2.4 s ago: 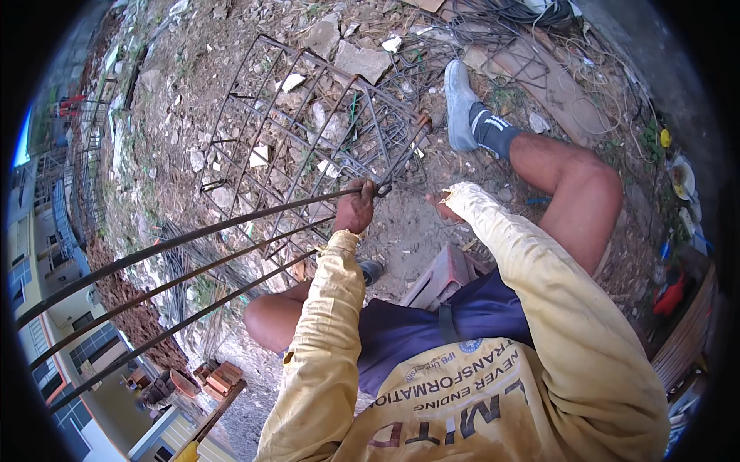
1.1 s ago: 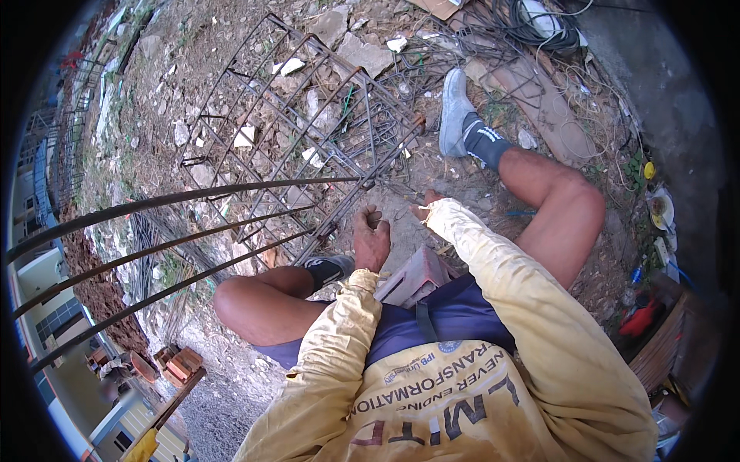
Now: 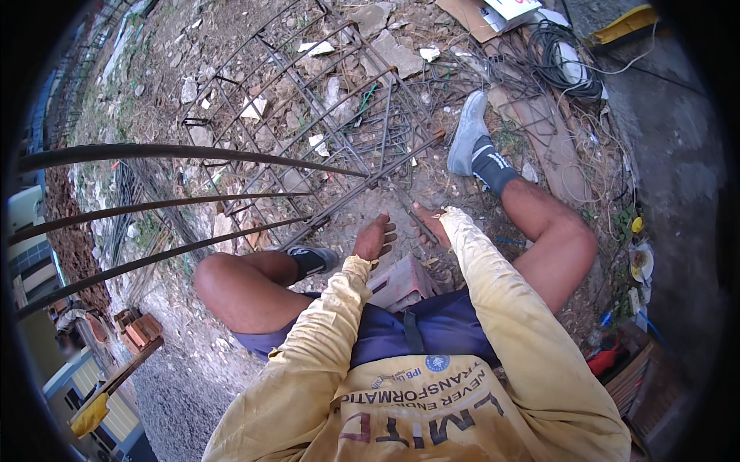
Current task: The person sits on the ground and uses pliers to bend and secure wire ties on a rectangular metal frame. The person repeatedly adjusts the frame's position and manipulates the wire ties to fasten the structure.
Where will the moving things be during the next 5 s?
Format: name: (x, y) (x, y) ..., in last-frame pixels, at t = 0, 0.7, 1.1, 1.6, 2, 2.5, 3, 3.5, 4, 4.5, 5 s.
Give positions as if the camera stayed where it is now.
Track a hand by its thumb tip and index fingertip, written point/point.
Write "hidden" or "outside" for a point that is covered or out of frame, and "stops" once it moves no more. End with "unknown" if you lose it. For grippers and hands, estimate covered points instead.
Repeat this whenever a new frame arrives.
metal pliers (wire-tying pincers): (423, 224) (421, 209) (415, 208) (421, 207) (419, 211) (411, 221) (418, 222) (428, 221) (407, 213) (409, 208) (413, 205)
left hand: (388, 214)/(392, 220) (408, 190)/(415, 194) (406, 191)/(417, 192) (401, 192)/(414, 192) (400, 194)/(409, 199) (406, 206)/(404, 209) (410, 200)/(404, 212) (396, 214)/(392, 215) (382, 193)/(391, 195) (385, 190)/(397, 195) (389, 194)/(397, 196)
right hand: (414, 205)/(416, 227) (420, 212)/(439, 210) (418, 231)/(421, 209) (420, 234)/(421, 213) (414, 233)/(421, 218) (403, 237)/(409, 234) (397, 234)/(408, 227) (425, 230)/(437, 224) (408, 230)/(415, 224) (412, 234)/(419, 221) (424, 220)/(425, 211)

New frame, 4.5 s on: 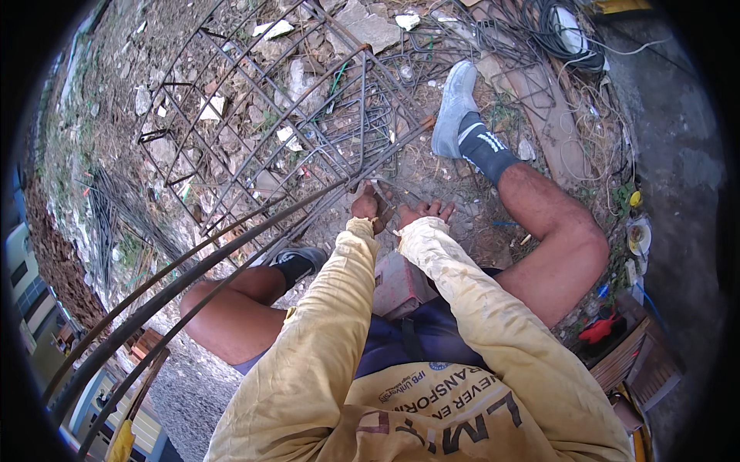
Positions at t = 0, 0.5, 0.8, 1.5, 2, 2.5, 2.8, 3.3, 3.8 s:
left hand: (367, 180)/(381, 183) (372, 184)/(381, 185) (373, 183)/(382, 185) (372, 183)/(382, 187) (377, 193)/(383, 191) (365, 180)/(369, 181) (368, 183)/(369, 183) stops
right hand: (402, 231)/(409, 214) (414, 213)/(414, 201) (411, 218)/(407, 203) (412, 204)/(420, 199) (411, 221)/(422, 218) (401, 217)/(397, 193) (400, 215)/(401, 189) (394, 207)/(407, 190) (397, 216)/(409, 216)

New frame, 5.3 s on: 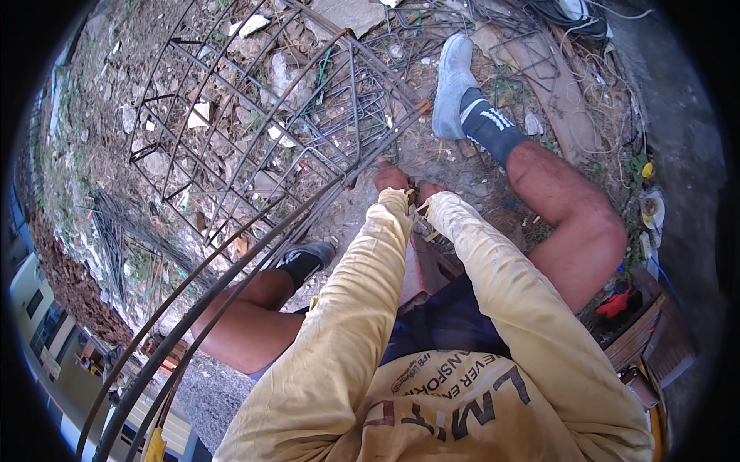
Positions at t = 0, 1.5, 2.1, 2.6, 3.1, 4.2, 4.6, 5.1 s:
metal pliers (wire-tying pincers): (414, 188) (412, 195) (411, 190) (399, 198) (395, 195) (548, 313) hidden (703, 316)
left hand: (388, 156)/(399, 169) (388, 160)/(396, 173) (384, 157)/(392, 168) (388, 190)/(386, 180) (385, 189)/(381, 194) (363, 198)/(359, 199) (397, 207)/(405, 205) (421, 243)/(421, 241)
right hand: (416, 203)/(423, 190) (412, 216)/(419, 213) (410, 199)/(420, 195) (397, 205)/(407, 209) (391, 209)/(395, 214) (553, 338)/(541, 312) unknown

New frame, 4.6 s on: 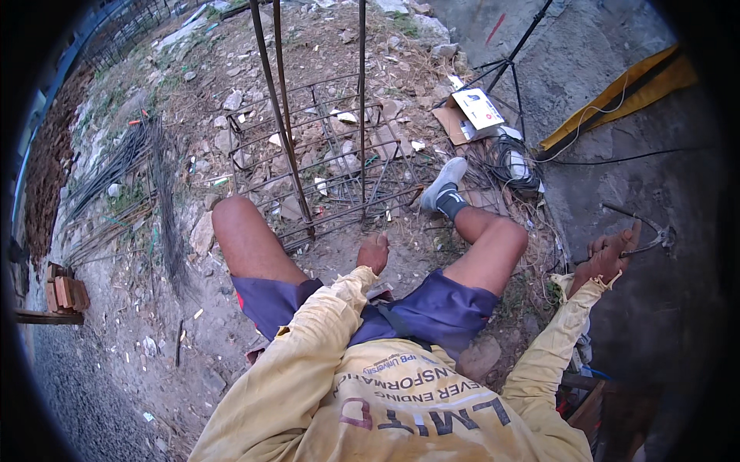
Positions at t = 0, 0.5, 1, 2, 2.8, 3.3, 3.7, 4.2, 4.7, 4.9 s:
metal pliers (wire-tying pincers): (639, 231) (592, 225) (492, 199) (391, 232) (395, 232) (375, 234) (366, 238) (368, 234) stops
left hand: (385, 234)/(387, 244) (398, 248)/(394, 259) (415, 255)/(407, 261) (383, 217)/(382, 224) (364, 215)/(364, 227) (338, 208)/(336, 211) (340, 205)/(340, 212) (343, 200)/(341, 207) (339, 207)/(343, 207) (336, 207)/(340, 207)
right hand: (624, 229)/(633, 221) (594, 239)/(596, 227) (483, 191)/(479, 192) (385, 241)/(389, 242) (389, 241)/(392, 245) (366, 237)/(367, 244) (359, 225)/(356, 230) (359, 228)/(358, 230) (358, 223)/(357, 226) (355, 221)/(352, 226)

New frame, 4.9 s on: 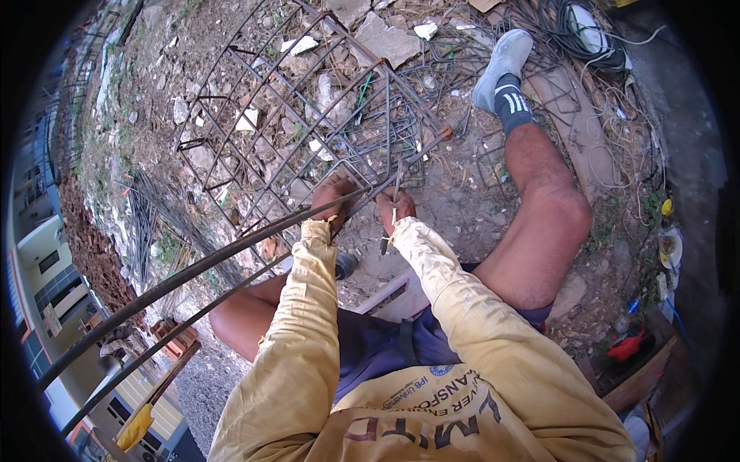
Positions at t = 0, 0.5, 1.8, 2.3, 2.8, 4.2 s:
left hand: (347, 183)/(353, 179) (356, 173)/(363, 166) (357, 164)/(369, 174) (339, 176)/(343, 175) (351, 172)/(354, 171) (381, 197)/(377, 193)
right hand: (377, 193)/(378, 196) (382, 192)/(385, 183) (396, 185)/(392, 188) (387, 190)/(389, 193) (383, 188)/(388, 184) (388, 193)/(375, 176)

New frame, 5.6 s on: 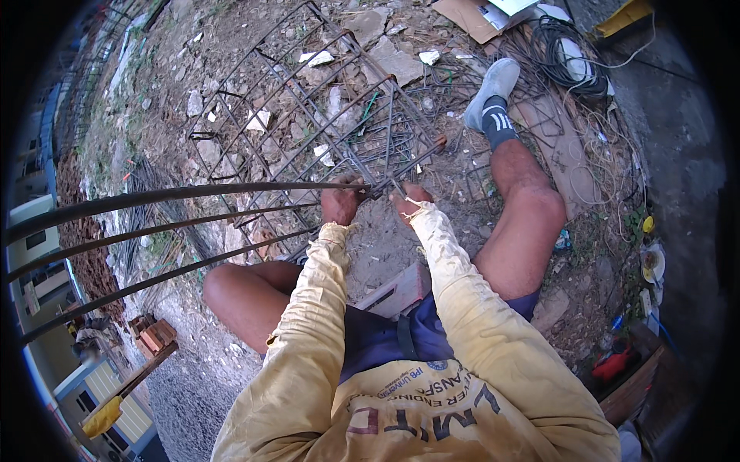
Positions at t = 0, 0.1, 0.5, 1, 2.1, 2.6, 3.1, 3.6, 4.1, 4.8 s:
metal pliers (wire-tying pincers): (401, 192) (402, 191) (399, 191) (392, 197) (401, 244) (434, 209) (414, 214) (402, 201) (426, 195) (417, 224)
left hand: (361, 179)/(362, 181) (364, 178)/(363, 180) (364, 182)/(366, 179) (373, 192)/(374, 186) (378, 195)/(378, 190) (366, 191)/(368, 175) (375, 185)/(374, 176) (379, 183)/(377, 178) (377, 188)/(379, 179) (381, 189)/(379, 184)
right hand: (392, 197)/(399, 190) (390, 198)/(397, 191) (390, 202)/(395, 197) (388, 203)/(394, 195) (384, 213)/(385, 220) (424, 215)/(428, 205) (425, 235)/(419, 204) (416, 218)/(417, 203) (455, 210)/(446, 190) (413, 247)/(426, 236)

